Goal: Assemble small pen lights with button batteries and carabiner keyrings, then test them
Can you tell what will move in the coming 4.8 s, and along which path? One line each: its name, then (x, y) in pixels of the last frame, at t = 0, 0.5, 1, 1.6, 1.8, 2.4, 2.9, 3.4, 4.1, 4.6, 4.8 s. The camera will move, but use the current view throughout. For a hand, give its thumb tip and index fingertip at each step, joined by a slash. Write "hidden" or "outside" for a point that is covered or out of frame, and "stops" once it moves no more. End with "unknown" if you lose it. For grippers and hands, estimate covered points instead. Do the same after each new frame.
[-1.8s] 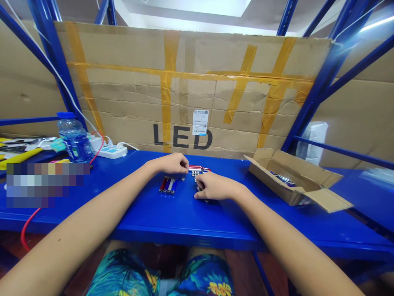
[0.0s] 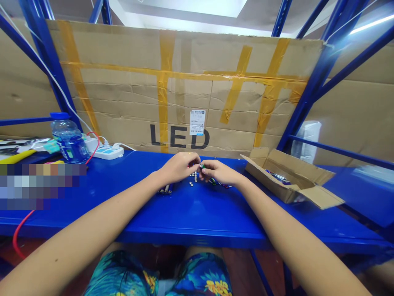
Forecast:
silver button battery: (191, 185) (191, 185) (191, 185) (191, 183) (190, 183) (199, 168) hidden hidden hidden hidden hidden
left hand: (198, 165)/(200, 165) (199, 168)/(202, 169) (197, 167)/(199, 169) (188, 182)/(191, 187) (187, 181)/(190, 186) (199, 168)/(199, 167) (199, 170)/(202, 171) (199, 174)/(202, 174) (190, 184)/(192, 187) (189, 189)/(190, 189) (188, 194)/(189, 193)

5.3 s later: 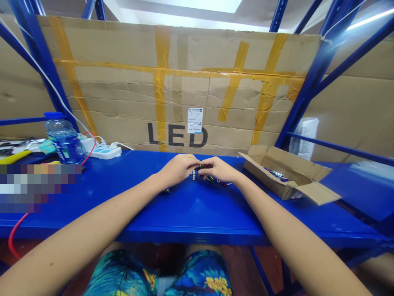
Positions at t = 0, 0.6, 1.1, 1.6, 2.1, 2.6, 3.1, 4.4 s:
pen light end cap: hidden (184, 167) (194, 166) (194, 165) stops
left hand: (198, 166)/(203, 166) (178, 175)/(179, 177) (193, 168)/(194, 168) (193, 166)/(194, 166) (195, 164)/(195, 164) stops
right hand: (198, 173)/(196, 173) (198, 169)/(194, 168) (198, 170)/(198, 168) (198, 169)/(198, 164) (199, 163)/(200, 166) (200, 163)/(199, 167) (198, 165)/(201, 164) (199, 165)/(202, 164)

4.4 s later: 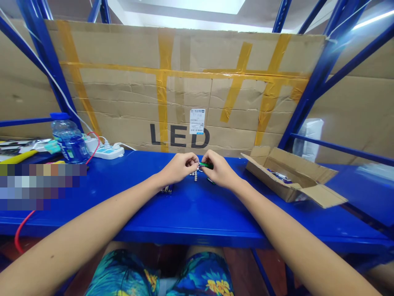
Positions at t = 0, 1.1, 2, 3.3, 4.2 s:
green pen light: (206, 165) (203, 163) (203, 158) (192, 161) (193, 162)
pen light end cap: (198, 164) (199, 163) (195, 156) hidden hidden
left hand: (198, 165)/(198, 166) (199, 165)/(198, 166) (195, 158)/(194, 158) (200, 162)/(200, 162) (197, 162)/(200, 157)
right hand: (201, 166)/(205, 165) (204, 165)/(204, 168) (207, 155)/(206, 160) (201, 161)/(204, 164) (205, 162)/(209, 164)

